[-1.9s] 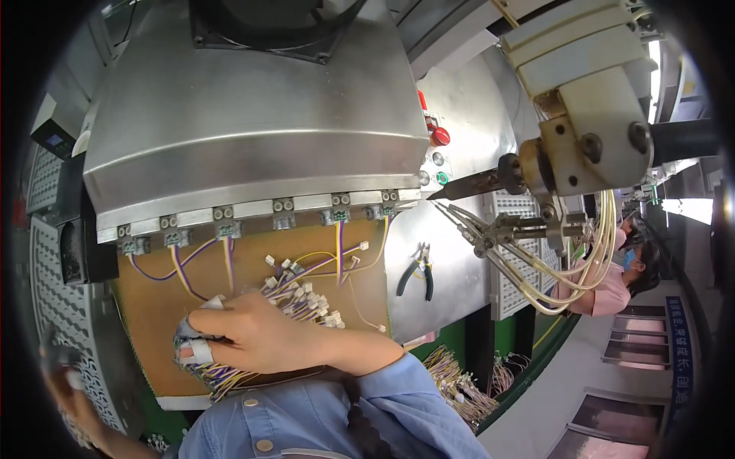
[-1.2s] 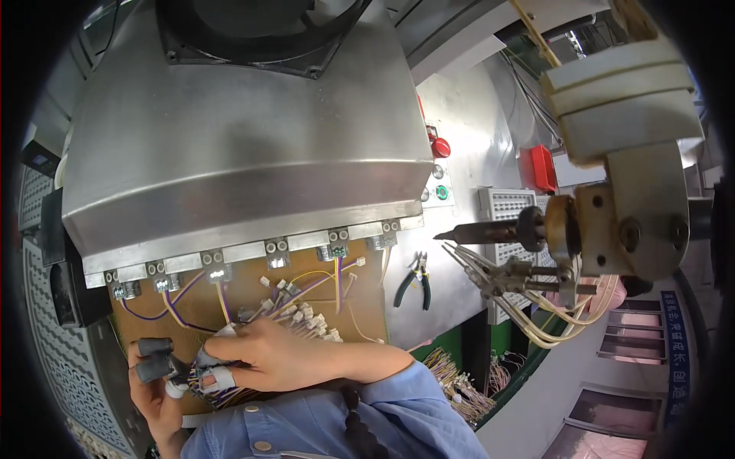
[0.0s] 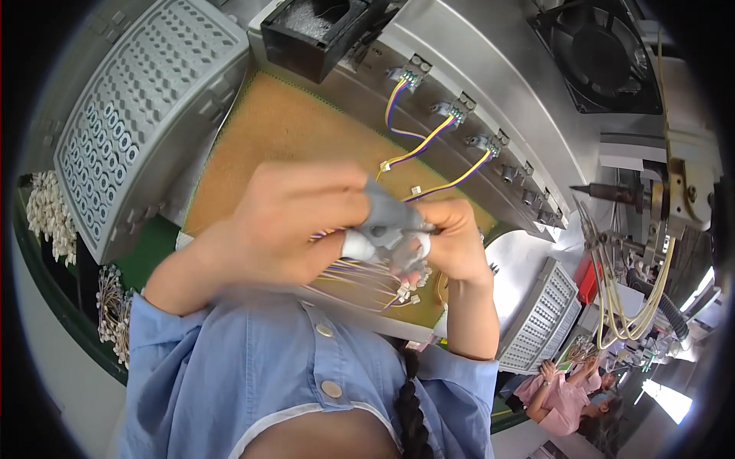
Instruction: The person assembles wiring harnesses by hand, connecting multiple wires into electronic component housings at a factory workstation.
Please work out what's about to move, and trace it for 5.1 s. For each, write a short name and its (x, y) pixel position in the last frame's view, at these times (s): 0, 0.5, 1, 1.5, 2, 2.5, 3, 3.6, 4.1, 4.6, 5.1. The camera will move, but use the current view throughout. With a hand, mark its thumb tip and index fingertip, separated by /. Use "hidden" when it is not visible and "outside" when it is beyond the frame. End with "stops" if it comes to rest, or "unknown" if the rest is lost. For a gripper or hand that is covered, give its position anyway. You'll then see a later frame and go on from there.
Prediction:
yellow and purple wire harness: (411, 262) (452, 235) (479, 199) (477, 206) stops
small metal rotary encoder: (396, 247) (489, 210) (505, 192) (509, 183) (513, 174) (513, 174) (513, 174) (513, 174) (513, 174) (513, 174) hidden
yellow and purple wire harness: hidden hidden (366, 218) (407, 245) (407, 248) (399, 274) (408, 276) (410, 280) (456, 262) (487, 225) hidden
small metal rotary encoder: hidden hidden hidden (128, 119) (234, 164) (363, 241) (372, 244) (403, 257) (491, 239) (521, 194) hidden
yellow and purple wire harness: hidden hidden hidden hidden hidden hidden hidden hidden hidden (332, 237) (349, 220)
left hand: (341, 220)/(368, 206) (252, 200)/(268, 185) (301, 216)/(312, 199) (129, 129)/(131, 105) (230, 171)/(237, 117) (331, 245)/(358, 216) (336, 244)/(368, 223) (354, 235)/(383, 222) (229, 199)/(245, 184) (250, 193)/(257, 182) (259, 214)/(269, 187)
right hand: (389, 241)/(385, 234) (499, 217)/(461, 202) (509, 201)/(494, 186) (381, 233)/(384, 215) (379, 234)/(384, 229) (374, 259)/(381, 251) (387, 261)/(388, 254) (395, 262)/(384, 235) (520, 251)/(500, 222) (533, 205)/(503, 188) (318, 232)/(330, 209)

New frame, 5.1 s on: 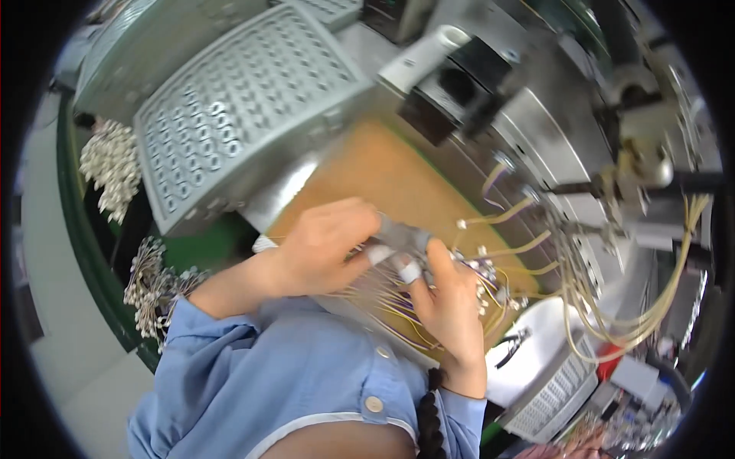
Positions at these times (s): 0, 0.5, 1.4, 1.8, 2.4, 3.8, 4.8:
yellow and purple wire harness: (436, 262) (477, 293) (483, 317) (483, 324) (515, 325) hidden (543, 278)
small metal rotary encoder: hidden (208, 102) (451, 289) (459, 297) (541, 309) hidden hidden
yellow and purple wire harness: hidden hidden hidden hidden hidden (420, 215) (441, 242)
left hand: (359, 239)/(377, 219) (203, 104)/(193, 79) (425, 290)/(448, 271) (424, 280)/(452, 278) (398, 240)/(413, 233) (324, 185)/(327, 170) (333, 185)/(351, 150)
right hand: (408, 266)/(422, 249) (476, 279)/(476, 274) (452, 311)/(473, 314) (457, 306)/(460, 307) (556, 330)/(545, 304) (393, 213)/(394, 179) (416, 228)/(420, 225)

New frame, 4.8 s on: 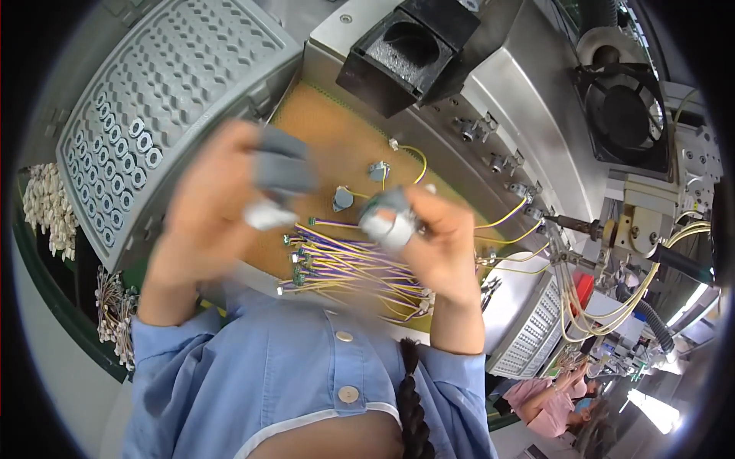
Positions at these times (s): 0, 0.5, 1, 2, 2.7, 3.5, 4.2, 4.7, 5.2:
yellow and purple wire harness: (402, 235) (396, 272) (406, 279) (414, 292) (489, 249) (406, 202) (434, 165) stops
small metal rotary encoder: (273, 197) (357, 246) (364, 247) (381, 262) (524, 193) (449, 167) (461, 128) stops
yellow and purple wire harness: hidden hidden hidden hidden hidden (354, 237) (394, 232) (442, 246) (456, 237)
left hand: (265, 191)/(278, 146) (318, 240)/(349, 215) (334, 252)/(359, 224) (340, 258)/(371, 236) (326, 210)/(330, 185) (306, 240)/(312, 229) (344, 226)/(367, 207) (71, 149)/(71, 130) (67, 175)/(66, 147)
right hand: (371, 224)/(375, 218) (374, 264)/(387, 259) (389, 264)/(392, 265) (393, 287)/(413, 273) (493, 220)/(487, 181) (473, 180)/(426, 164) (414, 247)/(433, 206) (416, 247)/(421, 233) (429, 226)/(427, 207)

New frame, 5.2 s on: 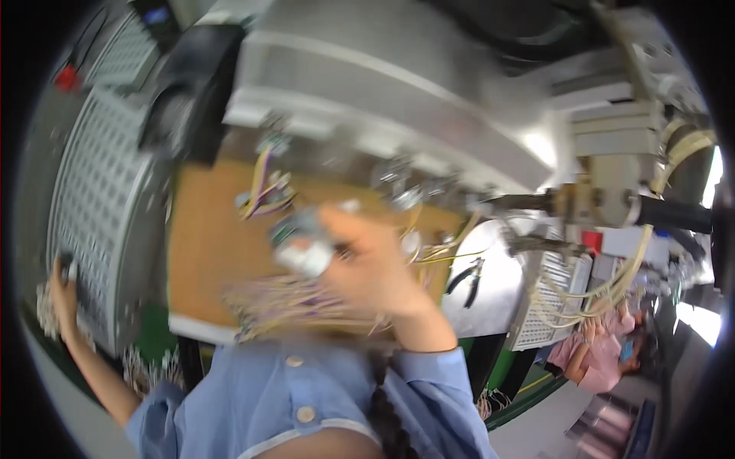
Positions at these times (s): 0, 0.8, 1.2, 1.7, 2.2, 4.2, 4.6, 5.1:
yellow and purple wire harness: (333, 252) (299, 320) (314, 321) (332, 279) (326, 231) (298, 233) stops
small metal rotary encoder: (67, 266) (237, 306) (260, 311) (301, 250) (323, 183) (326, 157) stops
yellow and purple wire harness: hidden hidden hidden hidden (268, 282) (315, 306) (321, 324) (360, 281)
small metal rotary encoder: hidden hidden hidden hidden hidden (241, 304) (261, 330) (346, 253)
left hand: (66, 279)/(57, 257) (242, 307)/(243, 278) (235, 303)/(242, 301) (224, 274)/(227, 250) (226, 289)/(218, 281) (252, 288)/(260, 263) (253, 303)/(266, 294) (207, 281)/(206, 265)
right hand: (290, 254)/(287, 233) (270, 321)/(292, 307) (286, 313)/(296, 309) (312, 257)/(304, 244) (356, 183)/(320, 184) (290, 297)/(317, 284) (308, 300)/(305, 296) (399, 245)/(367, 231)

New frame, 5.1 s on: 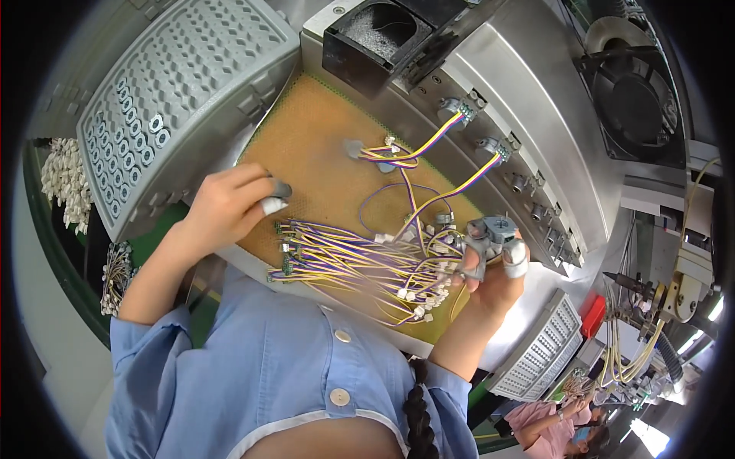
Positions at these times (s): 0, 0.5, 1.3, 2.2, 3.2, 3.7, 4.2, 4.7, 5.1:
yellow and purple wire harness: (462, 262) (461, 225) (485, 227) stops
small metal rotary encoder: (496, 229) (509, 199) (525, 188) stops
yellow and purple wire harness: hidden (368, 265) (388, 245) (414, 296) (424, 305) (439, 279) (488, 246) (495, 244) (502, 243)
small metal rotary encoder: hidden hidden hidden (385, 257) (403, 274) (455, 239) (522, 223) hidden hidden
yellow and purple wire harness: hidden hidden hidden hidden hidden hidden (374, 238) (378, 260) (422, 273)
left hand: (273, 206)/(285, 190) (304, 237)/(311, 227) (261, 186)/(265, 163) (359, 266)/(378, 237) (362, 263)/(397, 254) (328, 187)/(342, 159) (285, 215)/(295, 201) (303, 250)/(322, 239) (133, 158)/(140, 136)
right hand: (501, 245)/(473, 224) (516, 211)/(478, 193) (359, 234)/(363, 220) (387, 292)/(420, 283) (407, 286)/(402, 278) (467, 248)/(437, 232) (524, 239)/(509, 215) (490, 286)/(494, 257) (418, 257)/(423, 237)

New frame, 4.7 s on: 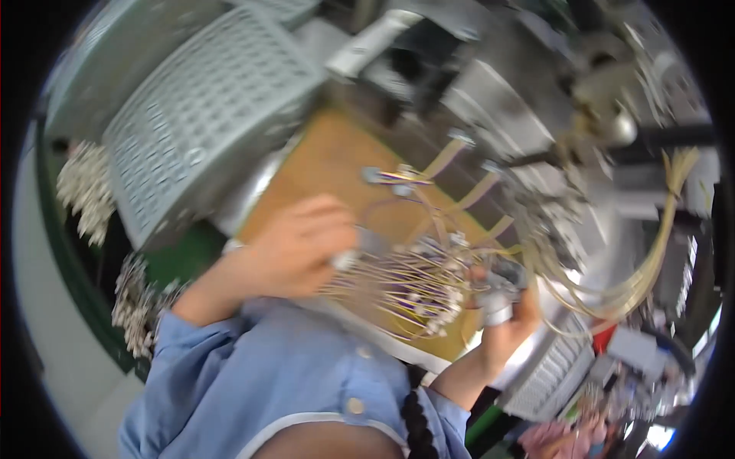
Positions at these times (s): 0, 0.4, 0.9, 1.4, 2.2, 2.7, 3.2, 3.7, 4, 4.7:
yellow and purple wire harness: (396, 258) (433, 272) (432, 268) (453, 295) (460, 311) (473, 283) (506, 267) (523, 264) (523, 264) hidden
small metal rotary encoder: hidden (176, 156) (313, 202) (414, 265) (431, 290) (503, 272) (538, 252) hidden hidden hidden
yellow and purple wire harness: hidden hidden hidden hidden hidden hidden hidden (401, 232) (396, 229) (421, 210)
left hand: (328, 259)/(346, 247) (164, 174)/(172, 155) (309, 211)/(318, 152) (391, 275)/(408, 244) (390, 273)/(411, 271) (385, 263)/(401, 251) (363, 230)/(385, 220) (333, 210)/(345, 200) (154, 138)/(153, 109) (106, 146)/(106, 125)
right hand: (494, 284)/(496, 260) (429, 262)/(433, 245) (401, 275)/(399, 251) (425, 286)/(430, 280) (439, 298)/(432, 295) (505, 287)/(484, 263) (547, 259)/(524, 246) (463, 294)/(473, 274) (353, 228)/(360, 206) (393, 208)/(400, 191)

